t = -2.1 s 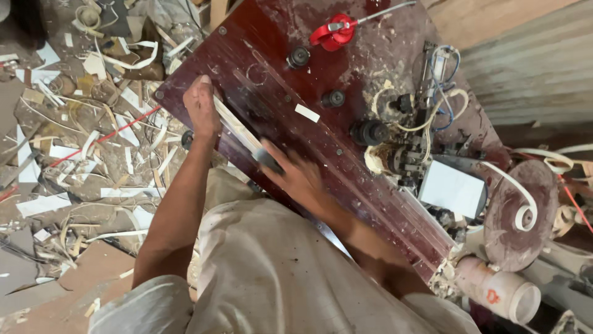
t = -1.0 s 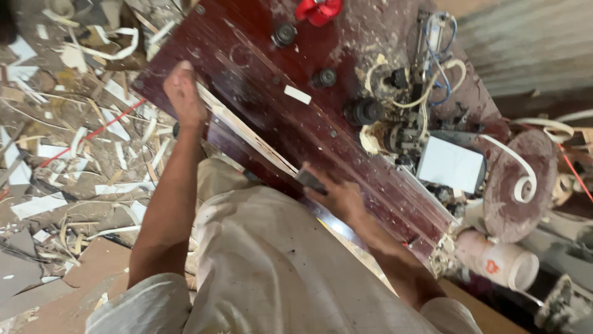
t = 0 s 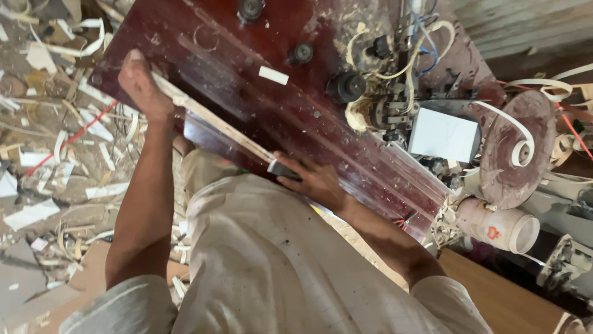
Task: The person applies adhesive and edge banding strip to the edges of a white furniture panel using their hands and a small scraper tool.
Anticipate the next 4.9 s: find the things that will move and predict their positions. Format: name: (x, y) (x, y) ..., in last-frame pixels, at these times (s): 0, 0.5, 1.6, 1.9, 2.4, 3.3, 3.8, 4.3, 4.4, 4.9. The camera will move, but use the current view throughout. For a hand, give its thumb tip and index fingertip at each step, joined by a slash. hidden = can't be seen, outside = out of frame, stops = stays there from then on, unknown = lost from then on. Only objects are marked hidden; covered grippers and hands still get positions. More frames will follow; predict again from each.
white furniture panel: (212, 121) (212, 118) (189, 109) (195, 112) (190, 107) (165, 94) (221, 144) (239, 165) (238, 167) (235, 161)
metal scraper blade: (284, 171) (294, 170) (245, 148) (266, 161) (240, 144) (182, 109) (297, 168) (298, 187) stops
left hand: (133, 51)/(153, 69) (131, 49)/(144, 71) (109, 41)/(127, 62) (111, 45)/(131, 66) (113, 45)/(135, 66) (119, 51)/(139, 71) (136, 92)/(125, 74) (165, 129)/(156, 116) (175, 147)/(179, 128) (238, 167)/(223, 152)
right hand: (280, 183)/(274, 153) (288, 181)/(286, 152) (248, 162)/(242, 130) (262, 172)/(254, 145) (238, 157)/(230, 124) (183, 119)/(173, 83) (290, 181)/(291, 149) (289, 206)/(292, 165) (287, 208)/(289, 167) (297, 200)/(296, 166)

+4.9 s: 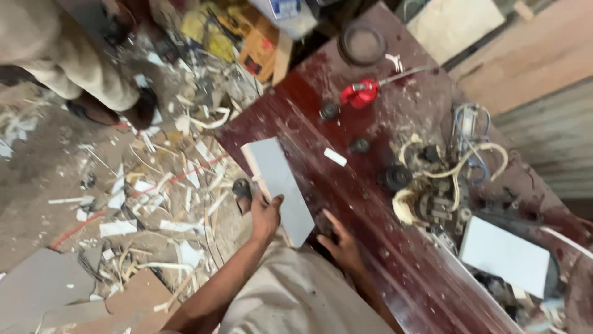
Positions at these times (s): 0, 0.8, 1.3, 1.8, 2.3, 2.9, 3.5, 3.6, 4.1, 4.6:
white furniture panel: (280, 187) (263, 159) (257, 152) (253, 155) stops
metal scraper blade: (326, 227) (331, 220) (311, 206) (309, 205) (307, 203) (300, 206) (284, 187) (279, 183) (292, 195) (293, 195)
left hand: (280, 192)/(273, 178) (261, 167)/(279, 162) (243, 116)/(237, 94) (233, 110)/(228, 112) (231, 109)/(227, 112) (226, 107)/(224, 109) stops
right hand: (319, 238)/(326, 209) (323, 236)/(339, 204) (307, 221)/(313, 195) (305, 219)/(312, 190) (304, 218)/(309, 189) (301, 221)/(299, 194) (282, 198)/(285, 170) (278, 194)/(282, 167) (289, 207)/(294, 178) (288, 207)/(290, 177)

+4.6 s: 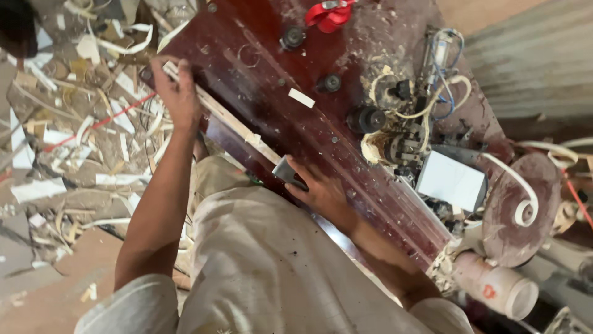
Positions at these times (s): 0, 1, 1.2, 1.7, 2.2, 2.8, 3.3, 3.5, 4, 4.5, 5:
white furniture panel: (226, 117) (223, 116) (218, 112) (209, 104) (227, 121) (236, 125) (236, 125) (236, 125) (261, 139) (265, 145) (273, 145)
metal scraper blade: (288, 173) (270, 157) (245, 132) (228, 120) (212, 103) (236, 93) (333, 170) (330, 201) (313, 235) (308, 222) (309, 226)
left hand: (182, 62)/(178, 66) (183, 62)/(177, 66) (179, 61)/(175, 65) (170, 57)/(179, 67) (172, 59)/(182, 69) (235, 85)/(225, 61) (226, 50)/(238, 33) (294, 81)/(302, 68) (327, 197)/(338, 175) (324, 213)/(340, 198) (335, 214)/(352, 202)
right hand: (283, 186)/(283, 154) (264, 167)/(267, 133) (248, 150)/(249, 115) (229, 134)/(227, 98) (213, 117)/(210, 78) (232, 113)/(243, 66) (323, 171)/(333, 159) (322, 200)/(326, 192) (311, 227)/(316, 216) (310, 216)/(314, 207) (309, 219)/(313, 211)

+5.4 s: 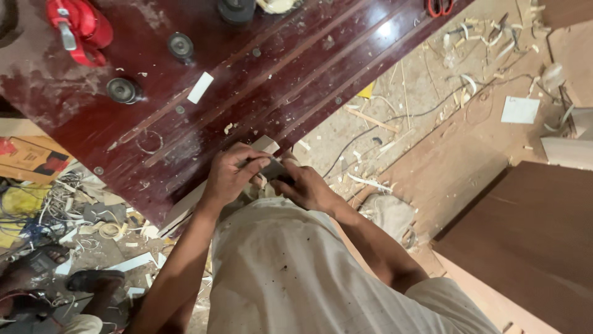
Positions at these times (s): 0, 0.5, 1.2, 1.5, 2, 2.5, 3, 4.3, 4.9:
white furniture panel: (204, 192) (208, 190) (209, 191) (206, 191) (207, 191) (207, 193) (205, 194) (160, 235) (166, 235)
metal scraper blade: (278, 173) (288, 182) (286, 178) (286, 180) (286, 184) (288, 180) (289, 174) (232, 164) (221, 192)
left hand: (266, 160)/(270, 156) (274, 155)/(262, 157) (284, 166)/(271, 131) (280, 164)/(273, 134) (278, 164)/(272, 139) (277, 164)/(272, 140) (273, 164)/(268, 143) (147, 281)/(159, 278) (105, 274)/(92, 273)
right hand: (278, 185)/(274, 168) (281, 180)/(279, 177) (281, 172)/(277, 153) (279, 174)/(273, 166) (277, 176)/(274, 176) (279, 177)/(277, 178) (276, 176)/(272, 176) (251, 180)/(214, 157) (238, 196)/(200, 190)

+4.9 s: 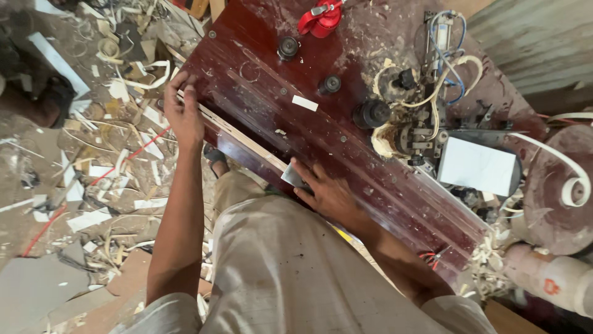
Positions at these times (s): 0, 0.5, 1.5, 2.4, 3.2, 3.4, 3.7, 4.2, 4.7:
white furniture panel: (234, 133) (231, 129) (233, 132) (219, 119) (242, 137) (246, 144) (243, 141) (249, 145) (289, 157)
metal scraper blade: (296, 177) (265, 153) (271, 160) (228, 131) (196, 104) (192, 101) (194, 101) (192, 97) (346, 159)
left hand: (189, 86)/(185, 73) (189, 85)/(192, 83) (191, 86)/(193, 84) (166, 88)/(194, 100) (171, 88)/(199, 97) (175, 89)/(201, 98) (174, 92)/(202, 99) (184, 96)/(209, 103) (227, 110)/(237, 114)
right hand: (296, 193)/(294, 159) (269, 171)/(262, 142) (267, 170)/(260, 140) (228, 144)/(220, 111) (198, 119)/(188, 85) (194, 116)/(188, 83) (190, 115)/(183, 81) (192, 108)/(186, 72) (337, 159)/(341, 143)

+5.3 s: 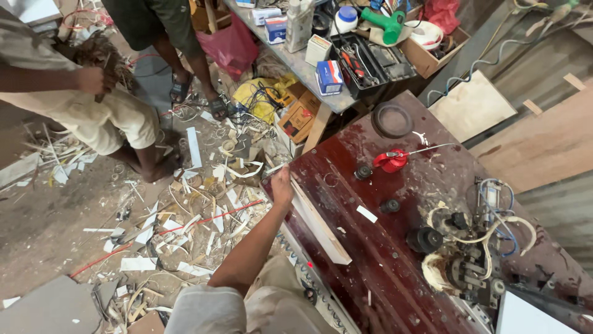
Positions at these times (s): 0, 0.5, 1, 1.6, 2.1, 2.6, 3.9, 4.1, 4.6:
white furniture panel: (317, 223) (305, 221) (300, 214) (298, 324) (278, 319) (331, 317) outside outside outside
metal scraper blade: (348, 308) outside outside outside outside outside outside stops
left hand: (285, 165)/(295, 178) (283, 172)/(291, 173) (278, 166)/(279, 161) (271, 274)/(275, 260) (243, 286)/(250, 269) (305, 265)/(302, 258) (363, 290)/(364, 280) (355, 296)/(355, 292) (374, 294)/(368, 285)
right hand: (365, 293)/(362, 283) (347, 321)/(351, 309) outside outside outside outside outside outside (478, 298)/(480, 289)

